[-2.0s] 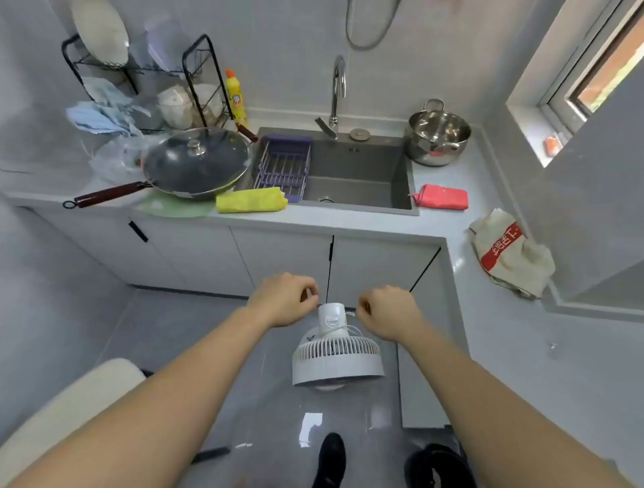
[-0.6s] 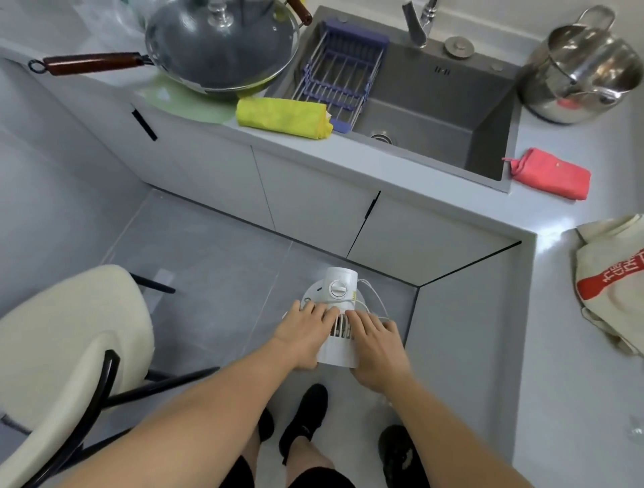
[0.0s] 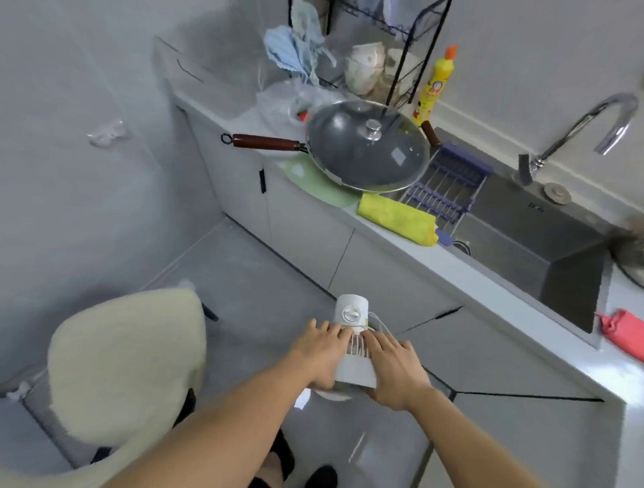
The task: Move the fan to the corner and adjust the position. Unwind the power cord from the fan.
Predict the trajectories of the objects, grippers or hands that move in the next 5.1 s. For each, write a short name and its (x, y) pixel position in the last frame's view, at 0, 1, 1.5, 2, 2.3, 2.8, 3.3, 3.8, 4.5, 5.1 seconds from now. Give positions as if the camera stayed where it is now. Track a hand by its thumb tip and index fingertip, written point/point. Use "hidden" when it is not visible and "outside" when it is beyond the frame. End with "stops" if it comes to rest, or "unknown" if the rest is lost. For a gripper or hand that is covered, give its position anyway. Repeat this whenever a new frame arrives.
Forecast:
white pedestal fan: (354, 350) (237, 231) (193, 194) (171, 169) (175, 156) (189, 165) (188, 160) (186, 171) (191, 197) (199, 202)
white fan power cord: (380, 322) (380, 322) (380, 322) (380, 322) (380, 322) (380, 322) (380, 322) (380, 322) (380, 322) (183, 181)
left hand: (334, 379)/(344, 333) (231, 250)/(217, 210) (185, 203)/(166, 168) (164, 170)/(144, 140) (175, 154)/(152, 132) (184, 163)/(170, 146) (193, 151)/(177, 141) (166, 146)/(178, 145) (173, 160)/(176, 150) (182, 166)/(184, 156)
right hand: (356, 385)/(360, 330) (256, 238)/(226, 205) (213, 191)/(177, 163) (192, 163)/(159, 142) (193, 150)/(162, 130) (207, 156)/(179, 140) (213, 144)/(184, 137) (202, 140)/(193, 132) (184, 147)/(185, 148) (182, 160)/(187, 159)

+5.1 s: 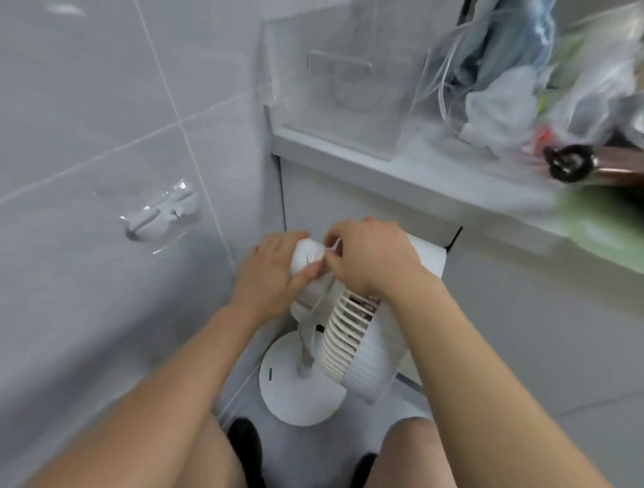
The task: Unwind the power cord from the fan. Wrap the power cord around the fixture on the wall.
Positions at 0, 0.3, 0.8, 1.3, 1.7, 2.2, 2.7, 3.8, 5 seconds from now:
white pedestal fan: (344, 327) (347, 310) stops
white fan power cord: (327, 292) (333, 283) (331, 279) (338, 262) (344, 250) (325, 217) (238, 187) (261, 188) (252, 216)
left hand: (322, 259)/(307, 237) (272, 243)/(284, 244) (311, 239)/(296, 252) (318, 267)/(303, 266) (303, 232)/(304, 225) (233, 137)/(292, 178) (205, 109)/(231, 120) (218, 119)/outside (210, 172)/(185, 104)
right hand: (328, 248)/(327, 243) (333, 256)/(329, 251) (330, 224)/(314, 224) (343, 237)/(330, 230) (326, 205)/(312, 209) (273, 150)/(233, 116) (311, 171)/(321, 116) (221, 102)/(198, 99) (222, 152)/(241, 188)

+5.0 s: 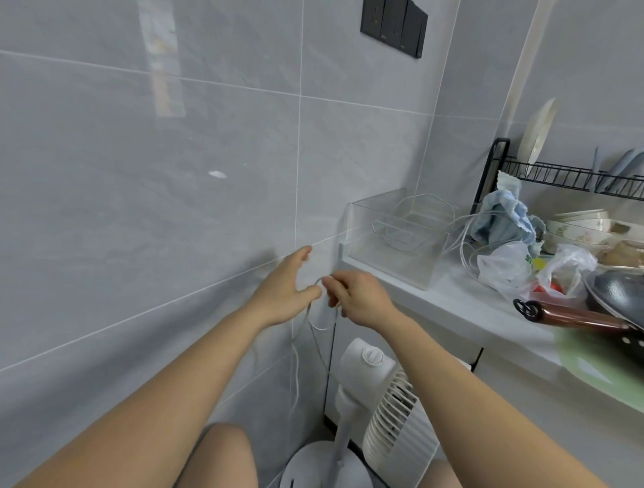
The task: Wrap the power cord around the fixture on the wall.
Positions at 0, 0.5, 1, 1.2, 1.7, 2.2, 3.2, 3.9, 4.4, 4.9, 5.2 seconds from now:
white pedestal fan: (384, 408) (384, 408) (384, 408) (384, 408) (380, 418) (353, 425) (342, 401) stops
white fan power cord: (310, 317) (315, 279) (303, 306) (302, 313) (290, 312) (277, 310) (291, 287) (270, 296) (278, 335) (294, 328) (283, 326)
left hand: (320, 287)/(310, 250) (288, 244)/(287, 264) (313, 268)/(308, 292) (304, 281)/(289, 299) (280, 276)/(283, 287) (265, 271)/(270, 283) (276, 276)/(272, 292) (241, 306)/(229, 327) (264, 331)/(260, 350) (282, 323)/(285, 344) (281, 330)/(283, 347)
right hand: (327, 277)/(332, 298) (329, 315)/(328, 335) (306, 288)/(307, 306) (304, 306)/(308, 307) (346, 387)/(356, 350) (317, 394)/(338, 371) (303, 299)/(304, 306) (301, 302)/(294, 296) (288, 322)/(285, 331) (281, 304)/(284, 318) (283, 304)/(285, 320)

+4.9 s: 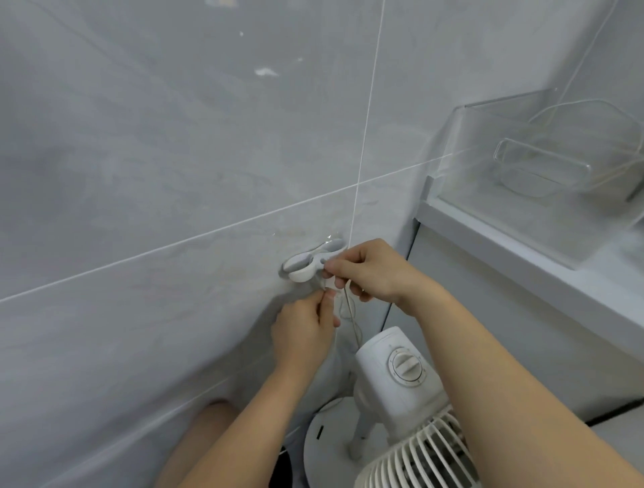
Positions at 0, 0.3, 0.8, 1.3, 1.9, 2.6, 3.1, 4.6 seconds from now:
white fan power cord: (344, 297) (330, 292) (329, 298) (333, 295) (348, 297) (345, 288) (343, 271) (329, 285)
left hand: (329, 287)/(330, 313) (326, 296)/(327, 317) (323, 297)/(326, 314) (303, 320)/(323, 300) (313, 299)/(314, 279) (320, 305)/(311, 289) (331, 292)/(326, 275) (324, 305)/(313, 290)
right hand: (328, 262)/(332, 280) (331, 261)/(333, 284) (334, 291)/(329, 293) (322, 278)/(342, 300) (342, 277)/(344, 287) (346, 233)/(346, 242) (337, 229)/(325, 228) (336, 306)/(329, 315)

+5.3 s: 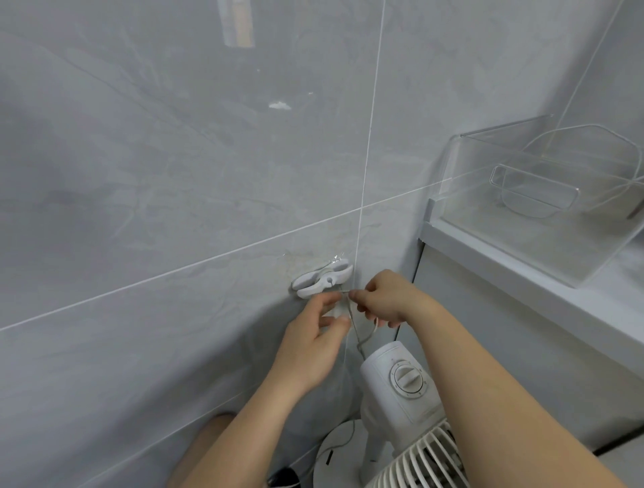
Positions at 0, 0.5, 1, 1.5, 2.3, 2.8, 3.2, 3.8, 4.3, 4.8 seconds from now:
white fan power cord: (349, 307) (352, 308) (350, 298) (343, 280) (296, 290) (325, 316) (346, 309) (349, 298) (350, 297) (346, 288)
left hand: (346, 317)/(344, 299) (337, 311)/(338, 297) (343, 312)/(344, 306) (358, 305)/(364, 289) (305, 331)/(301, 296) (325, 327)/(327, 302) (341, 315)/(349, 295) (341, 310)/(349, 279) (341, 311)/(350, 298) (339, 312)/(349, 301)
right hand: (351, 292)/(363, 313) (362, 265)/(364, 283) (351, 265)/(364, 270) (347, 249)/(332, 264) (328, 303)/(334, 324) (340, 314)/(343, 327) (354, 308)/(353, 322) (358, 281)/(355, 289) (345, 261)/(361, 278) (344, 262)/(355, 275)

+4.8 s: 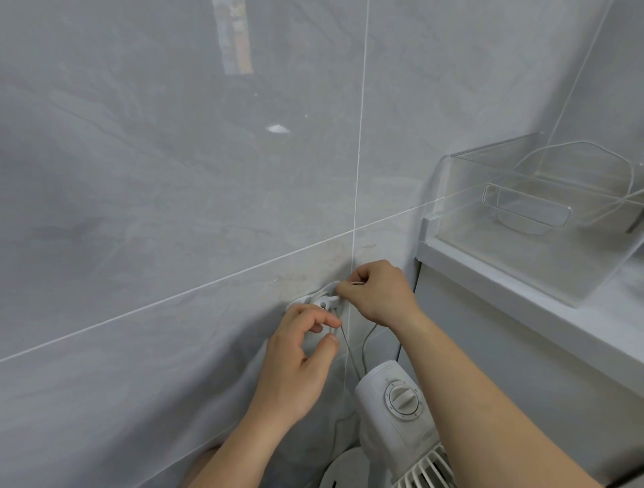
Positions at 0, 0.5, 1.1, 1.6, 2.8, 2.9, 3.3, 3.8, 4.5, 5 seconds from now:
white fan power cord: (340, 312) (350, 297) (303, 299) (303, 319) (354, 331) (351, 332) (343, 323) (356, 302) (323, 298) (311, 298)
left hand: (332, 338)/(342, 327) (331, 329)/(344, 316) (304, 337)/(309, 310) (312, 354)/(311, 332) (355, 350)/(360, 320) (349, 343)/(354, 315) (330, 344)/(333, 317) (341, 345)/(346, 324) (335, 338)/(341, 304) (303, 342)/(305, 316)
right hand: (339, 284)/(350, 298) (354, 260)/(337, 265) (341, 264)/(327, 283) (335, 341)/(334, 362) (351, 296)/(354, 314) (352, 288)/(354, 303) (344, 273)/(353, 291) (351, 261)/(339, 268) (346, 252)/(318, 273) (348, 283)/(330, 282)

